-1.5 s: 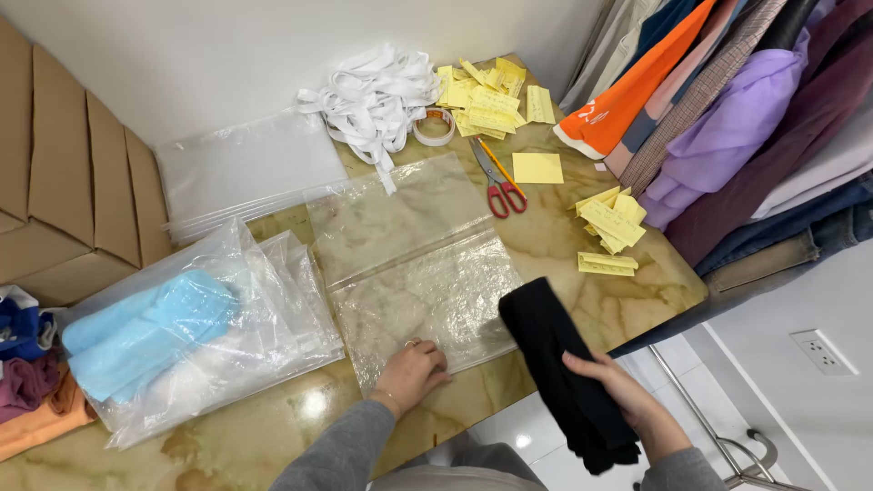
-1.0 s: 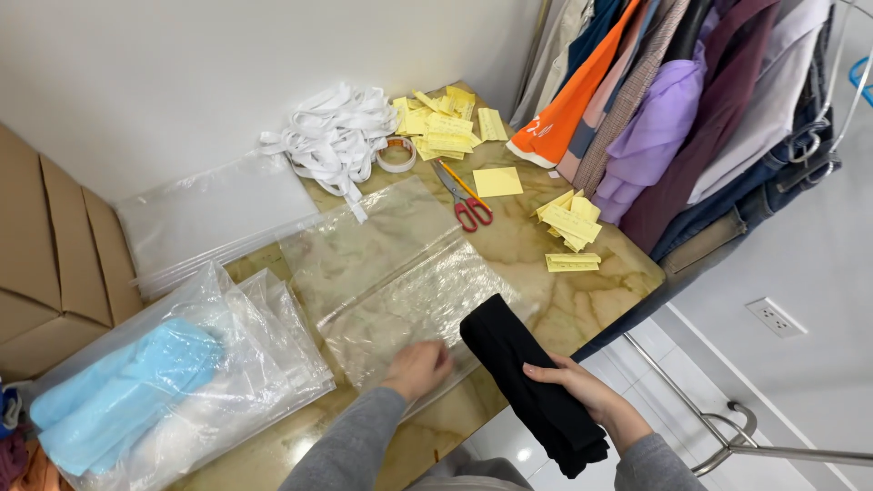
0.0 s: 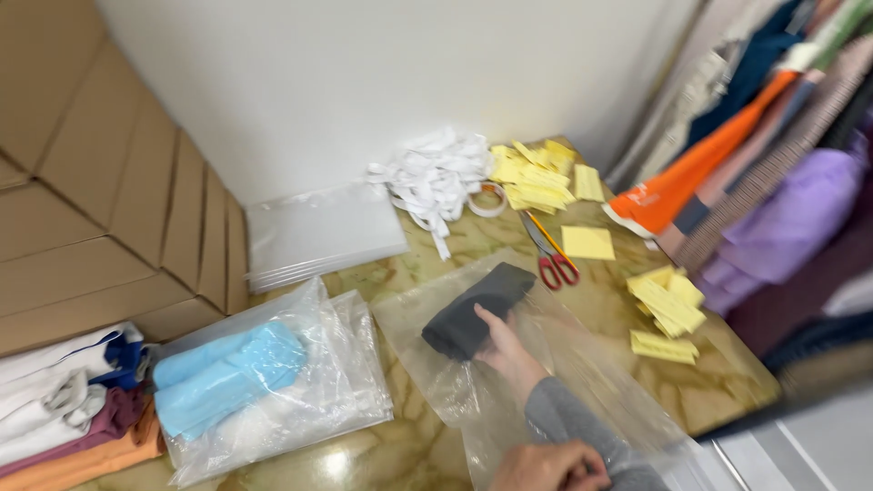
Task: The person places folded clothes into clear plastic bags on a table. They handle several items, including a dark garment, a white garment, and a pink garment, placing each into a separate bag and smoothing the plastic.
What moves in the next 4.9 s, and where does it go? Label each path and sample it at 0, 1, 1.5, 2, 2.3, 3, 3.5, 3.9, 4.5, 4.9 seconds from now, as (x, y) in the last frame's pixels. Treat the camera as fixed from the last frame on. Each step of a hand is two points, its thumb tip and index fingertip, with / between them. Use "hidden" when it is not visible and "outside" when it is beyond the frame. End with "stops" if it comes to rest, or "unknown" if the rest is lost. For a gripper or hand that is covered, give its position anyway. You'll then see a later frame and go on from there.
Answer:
black folded garment: (477, 311) (457, 271) (457, 271) (457, 271) (457, 271) (457, 271) (457, 271) (457, 271) (505, 338) (524, 377)
clear plastic zip bag: (511, 375) (490, 373) (494, 363) (495, 361) (493, 358) (499, 347) (498, 356) (498, 357) (520, 375) (530, 392)
left hand: (606, 479)/(597, 472) outside outside/(485, 464) (611, 423)/(612, 422) (628, 417)/(621, 418) outside outside (406, 443)/(458, 395) (459, 451)/(455, 458) (459, 466)/outside
right hand: (474, 306)/(497, 301) outside/(570, 487) (659, 432)/(645, 421) (639, 427)/(624, 413) (629, 418)/(622, 410) (629, 402)/(625, 396) (639, 410)/(621, 399) (584, 345)/(559, 333) (621, 365)/(615, 366) (617, 369)/(611, 361)

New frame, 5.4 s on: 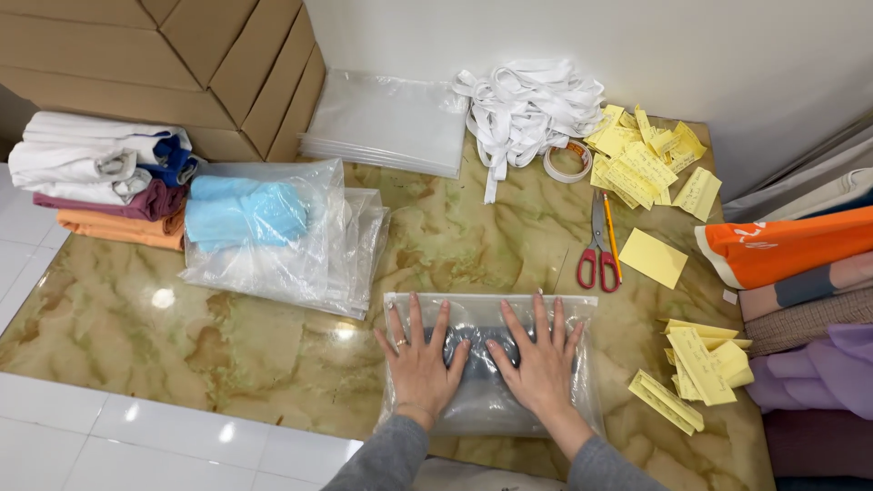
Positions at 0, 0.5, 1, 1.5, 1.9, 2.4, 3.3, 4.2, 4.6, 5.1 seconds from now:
black folded garment: (480, 355) (480, 355) (503, 360) (491, 283) (481, 317) (481, 317) (481, 317) (483, 308) (404, 357) (309, 320)
clear plastic zip bag: (487, 364) (488, 364) (497, 369) (491, 291) (478, 356) (477, 349) (479, 351) (485, 335) (414, 382) (338, 350)
left hand: (468, 342)/(446, 301) (469, 336)/(449, 298) (417, 306)/(383, 306) (388, 298)/(374, 251) (394, 435)/(390, 413) (474, 343)/(453, 294) (479, 352)/(457, 306) (413, 341)/(410, 343) (313, 399)/(320, 391) (215, 325)/(222, 321)
right hand: (490, 343)/(502, 303) (492, 340)/(503, 301) (568, 303)/(593, 309) (610, 293)/(612, 280) (570, 433)/(575, 417) (478, 333)/(498, 293) (480, 340)/(501, 300) (557, 327)/(554, 331) (473, 381)/(478, 382) (367, 354)/(370, 358)

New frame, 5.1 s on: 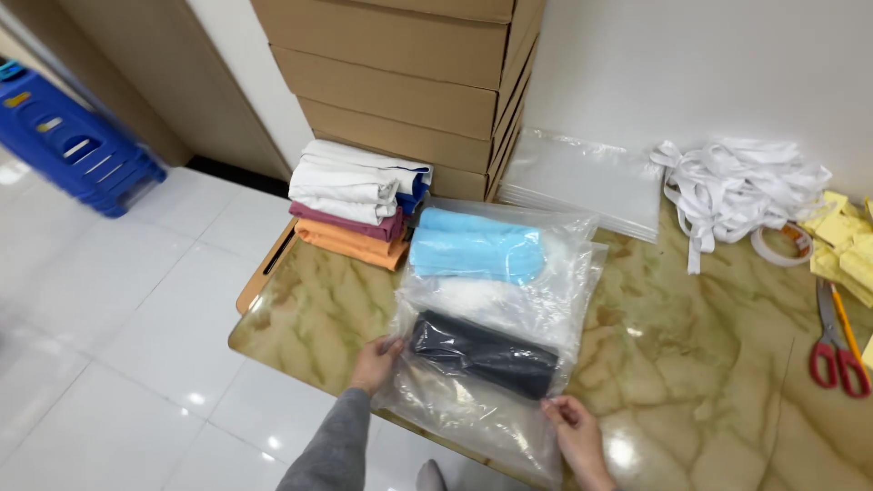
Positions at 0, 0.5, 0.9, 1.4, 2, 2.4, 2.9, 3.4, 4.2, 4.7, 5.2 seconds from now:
black folded garment: (484, 355) (451, 343) stops
clear plastic zip bag: (475, 389) (409, 364) stops
clear plastic zip bag: hidden hidden hidden (559, 203) (662, 332) (685, 441) (652, 437) (627, 409) (699, 423) (670, 375) (671, 361)
left hand: (402, 341)/(404, 339) (393, 323)/(377, 297) (532, 255)/(536, 243) (598, 259)/(613, 256) (575, 289)/(587, 307) (610, 375)/(594, 360) (576, 409)/(587, 385) (694, 398)/(671, 389) (778, 434)/(777, 432) (751, 236)/(746, 220) (686, 396)/(688, 366)
right hand: (544, 402)/(547, 408) (603, 403)/(603, 396) (651, 283)/(658, 282) (621, 230)/(620, 230) (772, 390)/(766, 395) outside (726, 411)/(736, 398) (725, 393)/(743, 397) (843, 469)/(823, 452) outside (737, 477)/(717, 489)

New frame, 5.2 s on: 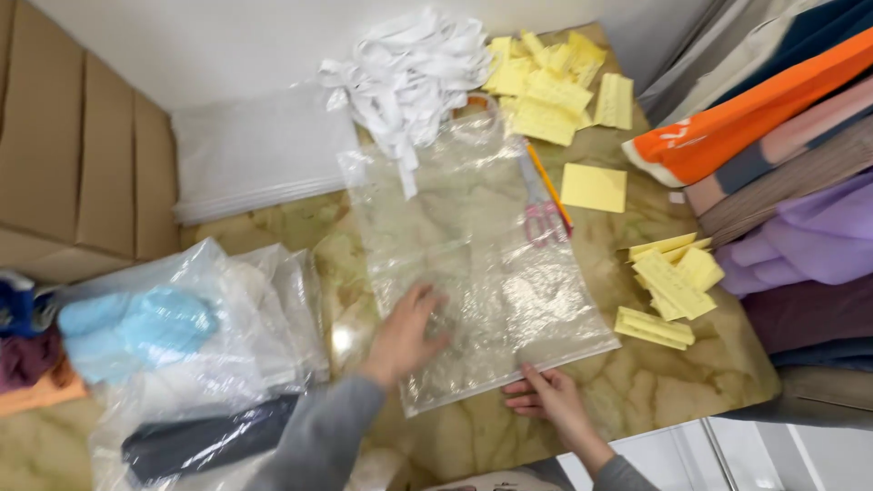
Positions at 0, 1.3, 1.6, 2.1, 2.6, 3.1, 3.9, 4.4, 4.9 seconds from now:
clear plastic zip bag: (471, 266) (469, 239) (464, 233) (439, 196) (439, 196) (439, 196) (439, 196) (463, 252) (471, 248)
white folded garment: outside outside outside outside outside outside (302, 410) (555, 411) (547, 430)
left hand: (450, 334)/(444, 301) (366, 392)/(379, 377) (367, 382)/(374, 368) (330, 424)/(325, 397) (19, 463)/(40, 440) outside (282, 473)/(300, 377) (462, 394)/(463, 362) (464, 358)/(458, 358)
right hand: (524, 365)/(517, 381) (489, 362)/(499, 360) (582, 342)/(594, 339) (461, 357)/(457, 343) outside (32, 347)/(6, 321) (348, 396)/(337, 385) (558, 403)/(544, 392) (555, 432)/(542, 405)

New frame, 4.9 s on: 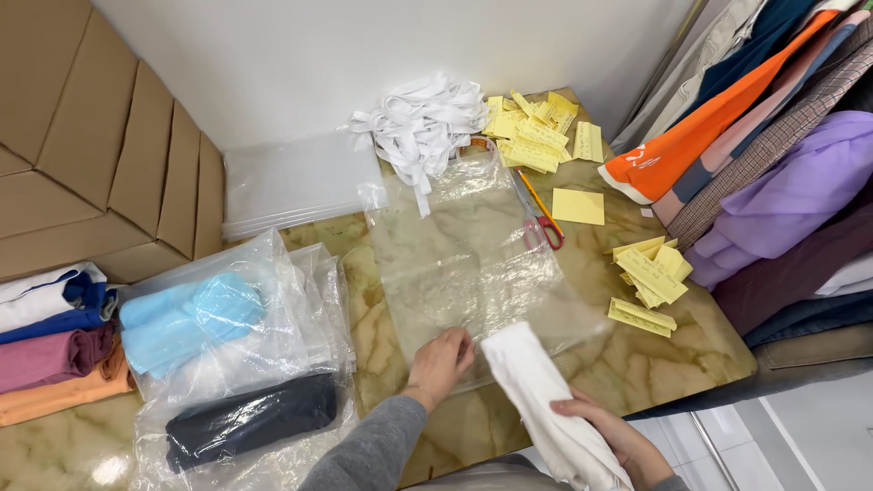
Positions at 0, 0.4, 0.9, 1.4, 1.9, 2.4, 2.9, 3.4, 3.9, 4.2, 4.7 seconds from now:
clear plastic zip bag: (471, 266) (472, 278) (468, 300) (461, 301) (440, 306) (425, 308) (426, 321) (435, 314) (447, 295) (452, 306) (455, 324)
white folded garment: (550, 406) (530, 354) (429, 243) (404, 226) stops
left hand: (470, 350)/(465, 351) (524, 369)/(513, 369) (528, 386)/(518, 385) (491, 407)/(506, 388) (511, 414)/(503, 402) (575, 348)/(568, 334) (571, 352)/(571, 352) (577, 350)/(576, 349) (505, 389)/(500, 391) (411, 458)/(410, 453) (348, 429)/(372, 373)
right hand: (557, 406)/(544, 392) (521, 333)/(507, 348) (423, 242)/(441, 236) (468, 295)/(475, 272) (604, 369)/(602, 344) (596, 358)/(582, 334) (591, 352)/(585, 347) (590, 354)/(586, 354) (589, 350)/(586, 348) (591, 357)/(587, 357) (543, 308)/(529, 282)

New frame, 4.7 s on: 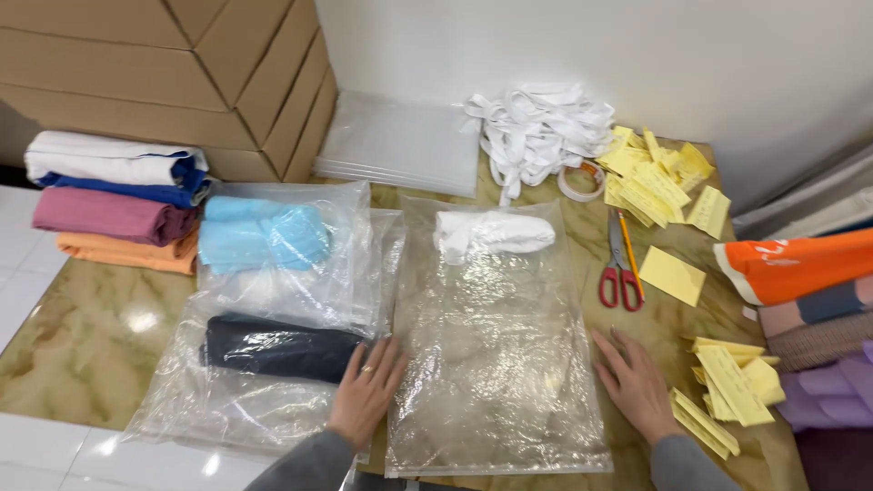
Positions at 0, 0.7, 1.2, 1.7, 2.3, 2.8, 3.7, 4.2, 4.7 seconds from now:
clear plastic zip bag: (494, 338) (510, 389) (520, 378) (515, 368) (514, 365) (512, 364) (513, 362) (515, 366) (501, 367)
white folded garment: (494, 233) (511, 300) (515, 388) (515, 388) (515, 388) (515, 388) (515, 388) (531, 387) (524, 334)
left hand: (363, 395)/(410, 356) (402, 395)/(412, 399) (420, 375)/(394, 354) (507, 344)/(496, 303) (505, 334)/(495, 299) (505, 331)/(496, 299) (492, 328)/(482, 294) (459, 285)/(436, 286) (394, 418)/(393, 408)
right hand: (597, 366)/(595, 333) (602, 427)/(584, 413) (609, 421)/(648, 397) (537, 342)/(559, 312) (534, 334)/(555, 308) (532, 332)/(552, 305) (534, 326)/(559, 308) (607, 332)/(607, 333) (602, 459)/(595, 437)

